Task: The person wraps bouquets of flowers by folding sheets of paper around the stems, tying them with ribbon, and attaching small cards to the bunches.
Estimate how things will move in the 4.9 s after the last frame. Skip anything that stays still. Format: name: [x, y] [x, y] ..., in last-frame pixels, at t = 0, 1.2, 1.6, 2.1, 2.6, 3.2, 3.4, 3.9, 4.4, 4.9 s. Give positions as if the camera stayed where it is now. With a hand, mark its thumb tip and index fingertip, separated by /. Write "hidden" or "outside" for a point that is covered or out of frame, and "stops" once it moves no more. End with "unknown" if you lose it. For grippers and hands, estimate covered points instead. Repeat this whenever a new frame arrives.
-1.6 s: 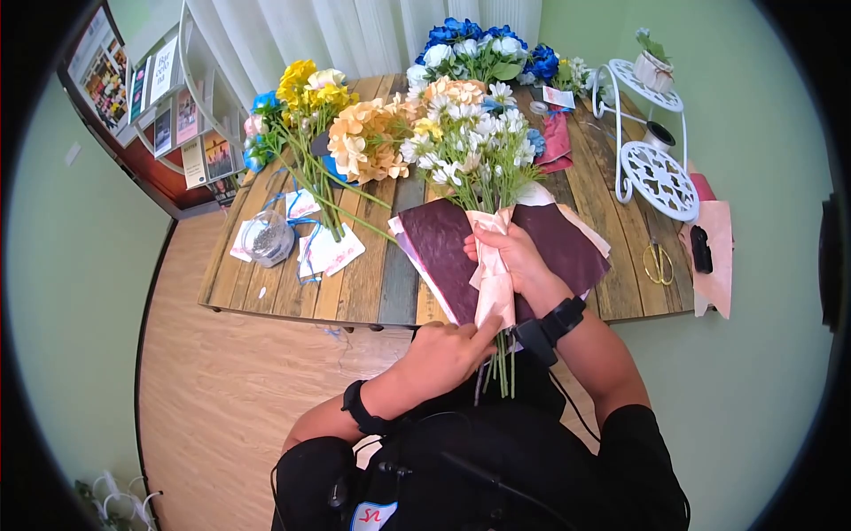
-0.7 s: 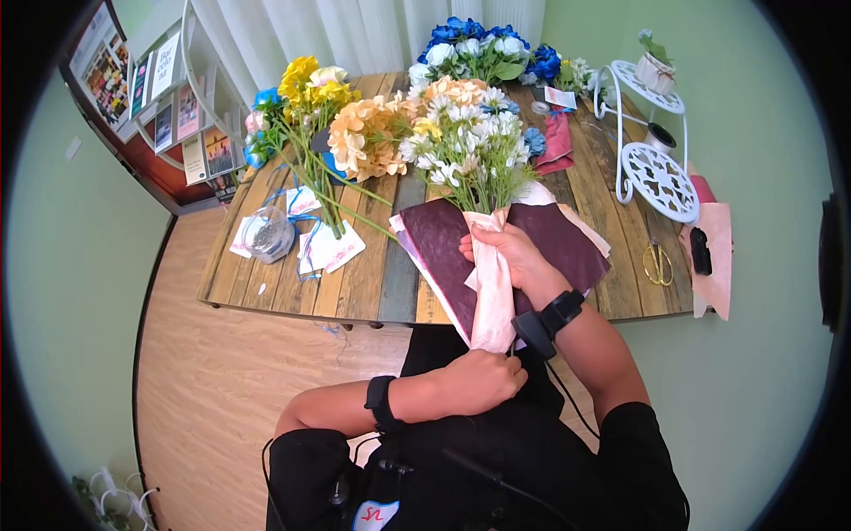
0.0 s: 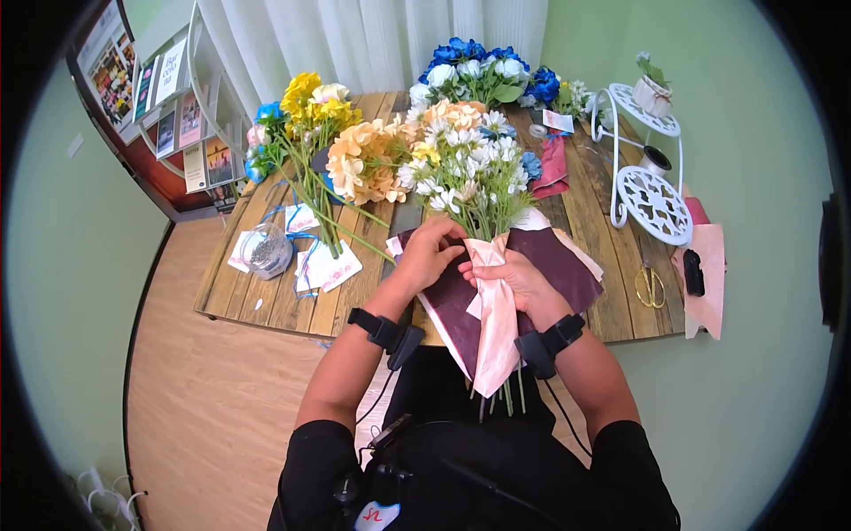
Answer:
bunch of white daisies: [479, 183] [469, 177] stops
thin blue ribbon: [287, 235] [287, 235] [287, 235] [287, 235] [287, 235] [287, 235] [287, 235] [289, 238] [287, 237] [450, 268]
left hand: [458, 248]/[459, 237] [468, 245]/[471, 259] [463, 246]/[462, 248] [486, 250]/[483, 237] [488, 245]/[475, 229] [484, 247]/[472, 230] [466, 242]/[439, 225] [297, 260]/[293, 262] [288, 255]/[286, 249] [443, 280]/[443, 275]
right hand: [475, 269]/[468, 254] [473, 273]/[470, 247] [472, 273]/[468, 249] [468, 281]/[475, 254] [478, 316]/[510, 258] [481, 344]/[475, 299] [481, 344]/[475, 297] unknown

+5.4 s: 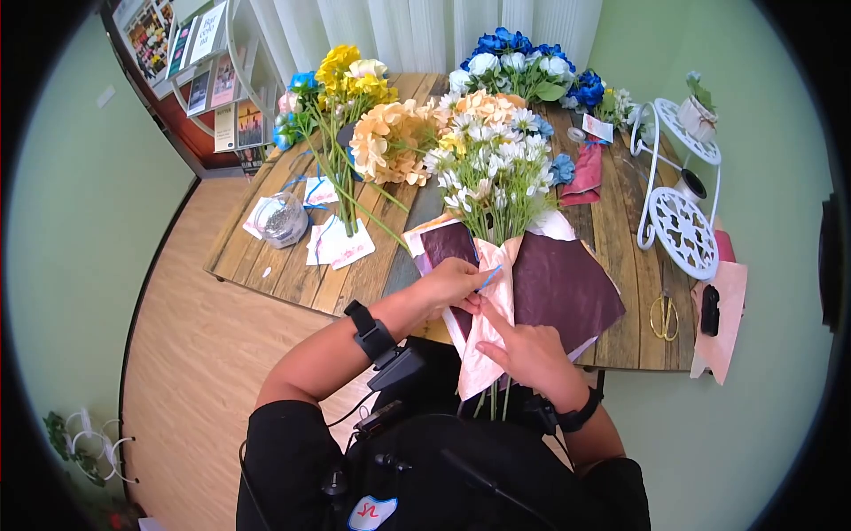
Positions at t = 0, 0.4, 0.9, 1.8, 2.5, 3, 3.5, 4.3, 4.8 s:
pale pink wrapping paper: [491, 311] [492, 312] [494, 315] [485, 329] stops
thin blue ribbon: [489, 279] [520, 287] [520, 292] [513, 291] [495, 314] [519, 290] [528, 286] [531, 297] [512, 298]
left hand: [497, 271]/[488, 291] [517, 280]/[492, 290] [512, 282]/[501, 285] [493, 309]/[467, 299] [474, 316]/[486, 310] [513, 301]/[519, 299] [525, 299]/[523, 302] [525, 294]/[528, 300] [516, 299]/[518, 306]
right hand: [482, 347]/[488, 301] [483, 352]/[489, 308] [525, 309]/[542, 302] [513, 293]/[516, 288] [510, 324]/[515, 320] [515, 320]/[519, 316] [524, 308]/[528, 305] [511, 331]/[515, 321] [525, 315]/[522, 308]

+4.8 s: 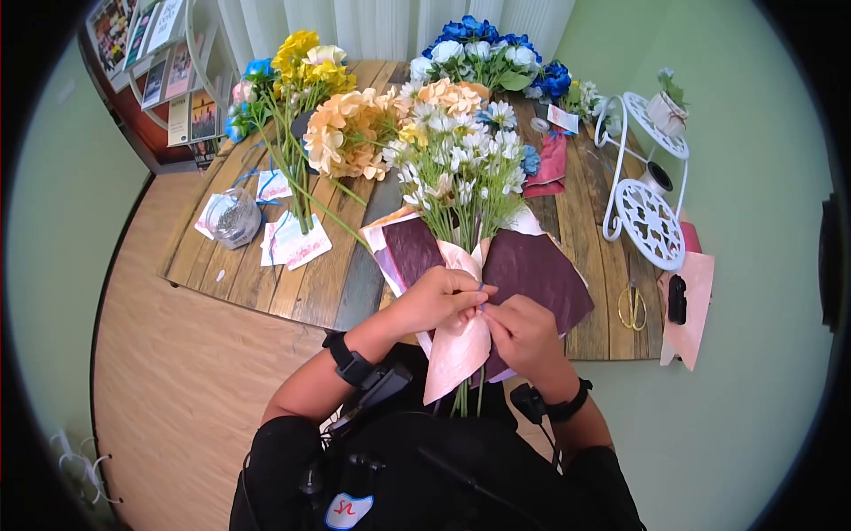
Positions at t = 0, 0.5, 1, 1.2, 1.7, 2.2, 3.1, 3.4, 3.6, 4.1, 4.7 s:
left hand: [484, 297]/[487, 304] [466, 315]/[466, 310] [476, 308]/[477, 303] [480, 309]/[478, 304] [441, 320]/[435, 322] [457, 305]/[450, 300] [450, 306]/[453, 300] [451, 308]/[452, 304] [466, 310]/[461, 306] [465, 293]/[470, 298] [468, 296]/[473, 294]
right hand: [495, 314]/[492, 307] [483, 304]/[482, 289] [495, 280]/[490, 290] [496, 274]/[495, 283] [507, 299]/[514, 304] [505, 295]/[503, 287] [495, 305]/[493, 300] [497, 305]/[497, 301] [492, 299]/[493, 302] [498, 297]/[489, 292] [488, 305]/[483, 296]

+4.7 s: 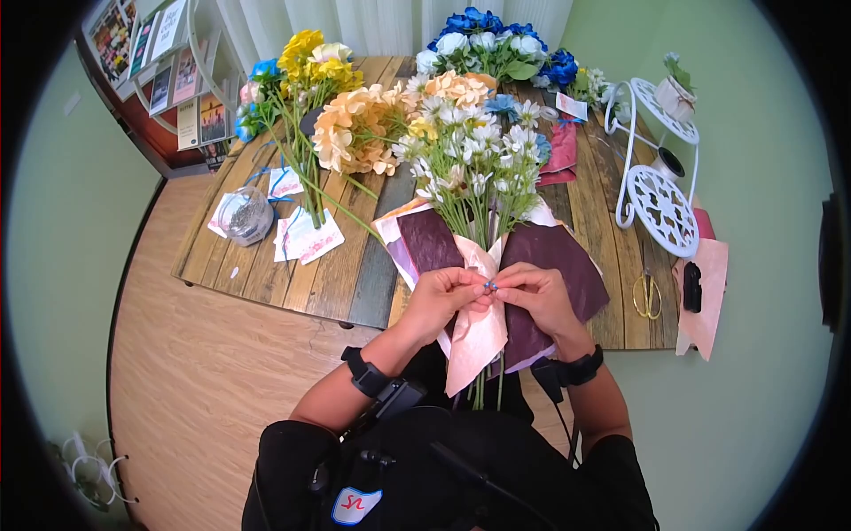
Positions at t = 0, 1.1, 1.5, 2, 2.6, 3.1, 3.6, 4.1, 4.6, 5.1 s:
left hand: [481, 285]/[486, 284] [482, 292]/[486, 286] [481, 289]/[486, 287] [480, 291]/[484, 287] [482, 289]/[484, 291] [482, 297]/[482, 292] [481, 303]/[479, 296] stops

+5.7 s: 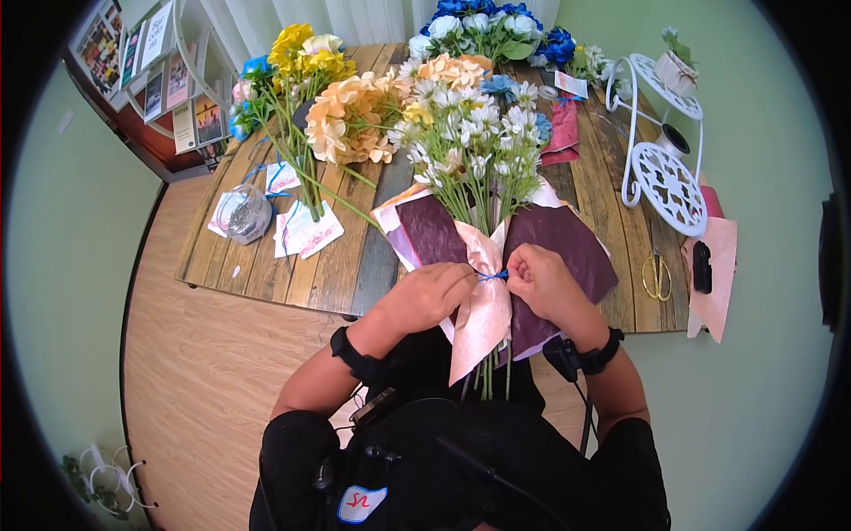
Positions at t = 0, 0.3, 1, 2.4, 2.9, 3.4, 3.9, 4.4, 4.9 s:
left hand: [464, 298]/[471, 280] [472, 282]/[468, 273] [473, 292]/[476, 285] [473, 286]/[476, 277] [464, 289]/[466, 283] [465, 291]/[466, 284] [461, 288]/[463, 279] [479, 290]/[472, 279] [474, 289]/[467, 279]

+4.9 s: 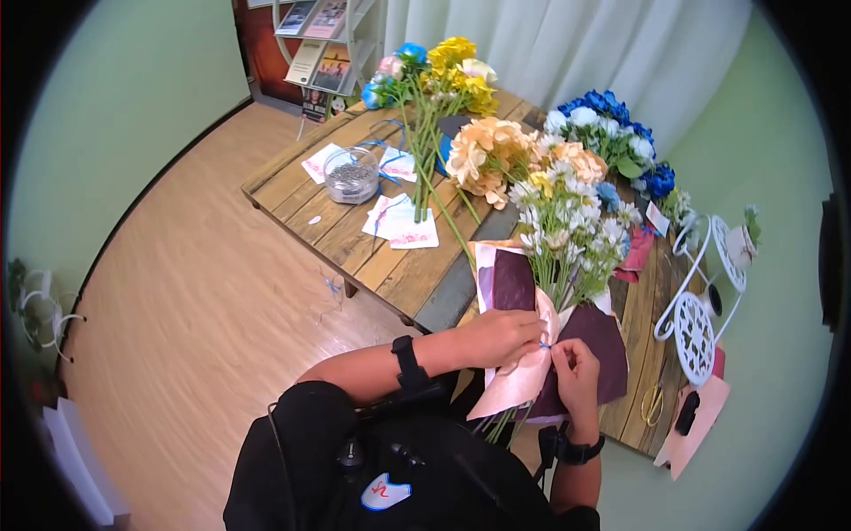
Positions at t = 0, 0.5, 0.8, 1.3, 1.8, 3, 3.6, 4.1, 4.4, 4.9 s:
small white card with pink print: [414, 231] [414, 231] [414, 231] [414, 231] [414, 231] [410, 219] [440, 191] [443, 213] [433, 238] [450, 249]
left hand: [537, 349]/[535, 338] [416, 221]/[413, 211] [343, 171]/[342, 166] [361, 169]/[361, 170] [357, 162]/[345, 159] [349, 148]/[345, 149] [351, 154]/[349, 148] [352, 147]/[350, 138] [339, 157]/[343, 149] [364, 173]/[368, 171]
right hand: [555, 349]/[556, 353] [570, 359]/[573, 360] [574, 350]/[576, 350] [552, 317]/[559, 316] [391, 285]/[395, 254] [429, 229]/[416, 219] [457, 197]/[457, 202] [471, 203]/[465, 201] [455, 196]/[449, 205] [465, 202]/[461, 213]

